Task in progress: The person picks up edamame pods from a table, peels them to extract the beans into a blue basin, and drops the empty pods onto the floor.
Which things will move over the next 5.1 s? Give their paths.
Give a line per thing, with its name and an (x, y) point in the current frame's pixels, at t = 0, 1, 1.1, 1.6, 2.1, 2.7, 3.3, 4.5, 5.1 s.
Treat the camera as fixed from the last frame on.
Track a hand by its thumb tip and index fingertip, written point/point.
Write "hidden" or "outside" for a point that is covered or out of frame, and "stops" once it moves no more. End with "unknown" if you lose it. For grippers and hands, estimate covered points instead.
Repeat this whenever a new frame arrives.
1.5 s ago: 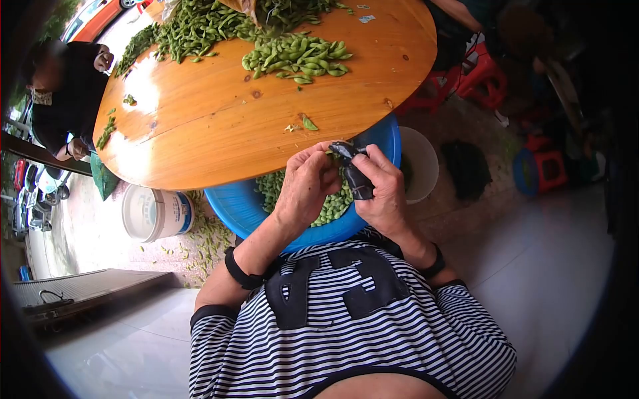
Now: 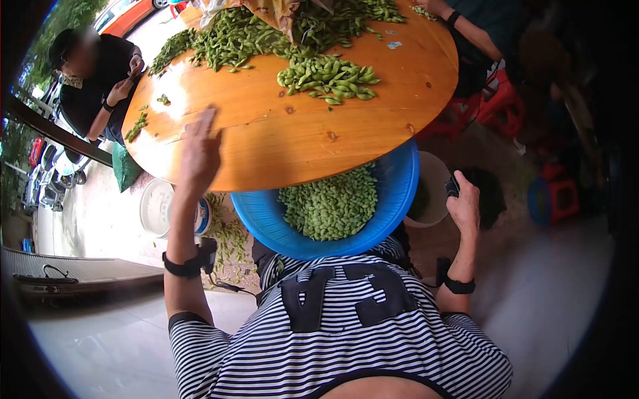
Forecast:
small pile of edamame pods: (327, 79) (327, 79) (327, 79) (341, 78) (323, 111) (309, 121) stops
green edamame pod: hidden hidden hidden hidden hidden hidden (343, 172) (326, 166) (339, 164)
left hand: (218, 132)/(215, 109) (133, 174)/(132, 179) (145, 136)/(150, 126) (328, 74)/(320, 56) (305, 126)/(301, 97) (299, 155)/(294, 146) (336, 180)/(335, 178) (316, 171)/(321, 183) (328, 172)/(328, 177)
right hand: (457, 195)/(455, 175) (455, 196)/(452, 177) (454, 195)/(451, 176) (457, 203)/(454, 185) (443, 203)/(438, 184) (437, 196)/(434, 181) (372, 202)/(350, 186) (366, 195)/(347, 188) (367, 196)/(344, 191)

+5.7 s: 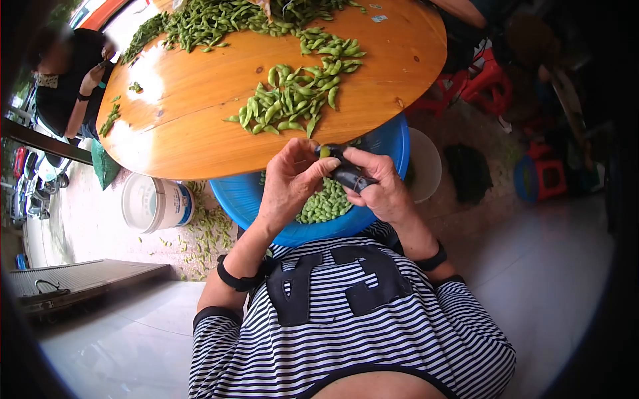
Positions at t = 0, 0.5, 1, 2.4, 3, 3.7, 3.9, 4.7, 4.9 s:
green edamame pod: hidden hidden hidden (355, 182) (323, 143) (327, 146) (330, 153) (345, 184) (345, 177)
left hand: (331, 154)/(323, 161) (318, 171)/(323, 154) (283, 133)/(287, 121) (338, 173)/(346, 176) (312, 148)/(313, 150) (320, 154)/(313, 151) (316, 152)/(312, 146) (344, 184)/(339, 181) (341, 175)/(340, 182)
right hand: (352, 187)/(331, 169) (357, 186)/(345, 167) (456, 169)/(458, 148) (364, 176)/(340, 161) (352, 174)/(333, 171) (354, 176)/(334, 168) (358, 178)/(335, 165) (357, 173)/(343, 146) (362, 175)/(340, 152)

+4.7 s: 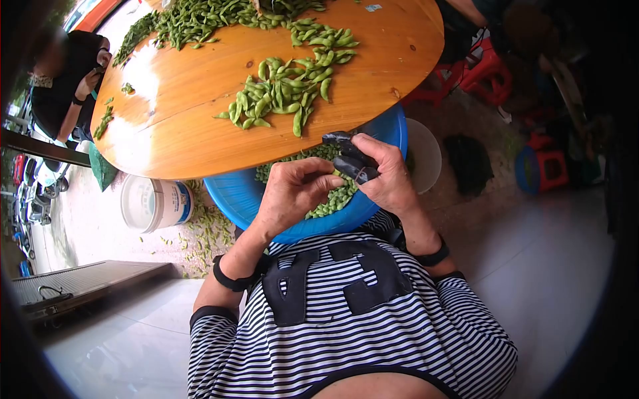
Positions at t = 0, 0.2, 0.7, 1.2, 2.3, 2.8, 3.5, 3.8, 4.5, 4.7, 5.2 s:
green edamame pod: (339, 180) (339, 172) (332, 167) (371, 145) hidden hidden hidden hidden hidden hidden hidden
green edamame pod: hidden hidden hidden hidden (327, 135) (335, 146) (325, 149) (318, 154) hidden hidden hidden
green edamame pod: (305, 117) (305, 117) (305, 117) (305, 117) (305, 117) (305, 117) (305, 117) (305, 117) (318, 134) (322, 139) (330, 144)
left hand: (338, 179)/(333, 176) (334, 170)/(334, 177) (334, 170)/(333, 177) (332, 184)/(337, 173) (320, 143)/(318, 145) (320, 150)/(323, 154) (321, 149)/(331, 159) (314, 157)/(325, 152) (299, 124)/(297, 116) (314, 142)/(312, 139) (323, 147)/(323, 149)
right hand: (352, 167)/(336, 140) (356, 170)/(332, 146) (344, 160)/(331, 139) (384, 139)/(385, 123) (360, 170)/(334, 156) (367, 173)/(340, 150) (350, 179)/(339, 155) (345, 179)/(335, 156) (393, 156)/(381, 132) (363, 172)/(338, 142) (364, 178)/(340, 147)

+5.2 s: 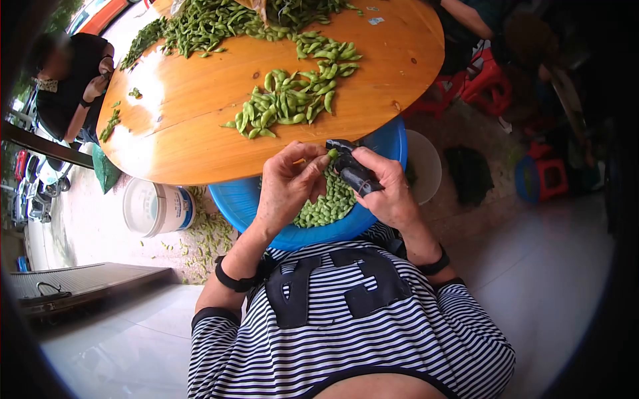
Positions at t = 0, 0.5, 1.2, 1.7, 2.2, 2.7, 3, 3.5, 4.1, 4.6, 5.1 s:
green edamame pod: (332, 155) (334, 161) (412, 142) hidden hidden hidden hidden hidden hidden hidden hidden
green edamame pod: hidden hidden hidden hidden hidden (327, 135) (328, 145) (329, 159) (320, 156) (319, 152) (411, 136)
left hand: (326, 158)/(325, 160) (328, 161)/(334, 164) (318, 189)/(325, 184) (285, 132)/(292, 119) (292, 133)/(295, 123) (327, 147)/(317, 146) (326, 158)/(317, 158) (330, 168)/(324, 150) (319, 164)/(331, 151) (311, 158)/(327, 150) (330, 188)/(340, 176)
right hand: (365, 187)/(342, 158) (353, 184)/(335, 163) (428, 164)/(425, 145) (404, 166)/(398, 146) (364, 175)/(341, 146) (355, 167)/(332, 158) (357, 172)/(333, 162) (357, 189)/(341, 173) (347, 187)/(335, 162) (348, 173)/(335, 156) (427, 163)/(424, 140)

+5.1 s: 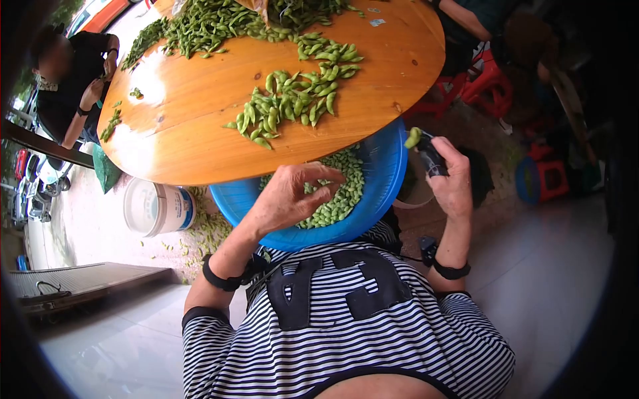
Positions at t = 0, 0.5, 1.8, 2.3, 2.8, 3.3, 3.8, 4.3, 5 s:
green edamame pod: hidden hidden (333, 162) (328, 161) (430, 143) hidden hidden hidden hidden
left hand: (331, 189)/(341, 178) (290, 135)/(294, 124) (326, 171)/(319, 161) (320, 169)/(327, 150) (319, 146)/(325, 127) (307, 115)/(307, 104) (298, 114)/(300, 102) (324, 152)/(329, 157) (330, 158)/(322, 162)
right hand: (428, 165)/(424, 142) (435, 168)/(431, 146) (369, 182)/(345, 172) (355, 191)/(339, 167) (441, 170)/(438, 145) (413, 165)/(409, 143) (387, 171)/(370, 142) (359, 171)/(339, 155) (359, 182)/(340, 155)

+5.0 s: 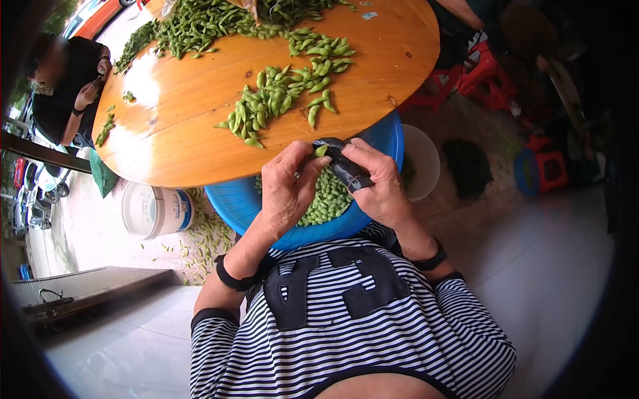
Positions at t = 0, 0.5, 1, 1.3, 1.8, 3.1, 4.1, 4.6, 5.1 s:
green edamame pod: (321, 151) (316, 153) (322, 156) (425, 130) hidden hidden hidden hidden hidden
green edamame pod: (313, 116) (313, 116) (313, 116) (313, 116) (315, 121) (321, 155) (333, 159) hidden hidden
green edamame pod: (316, 102) (316, 102) (316, 102) (316, 102) (316, 102) (316, 102) (316, 102) (325, 122) (335, 145)
left hand: (323, 155)/(316, 159) (320, 160)/(325, 169) (313, 163)/(323, 162) (316, 169)/(326, 159) (312, 128)/(314, 120) (323, 156)/(324, 175) (318, 168)/(335, 157) (311, 103)/(312, 98) (331, 149)/(332, 155)
right hand: (354, 178)/(333, 152) (345, 186)/(334, 161) (354, 178)/(340, 157) (439, 157)/(436, 136) (387, 161)/(376, 142) (356, 184)/(337, 159) (360, 177)/(349, 153) (444, 163)/(441, 142) (364, 172)/(341, 156)

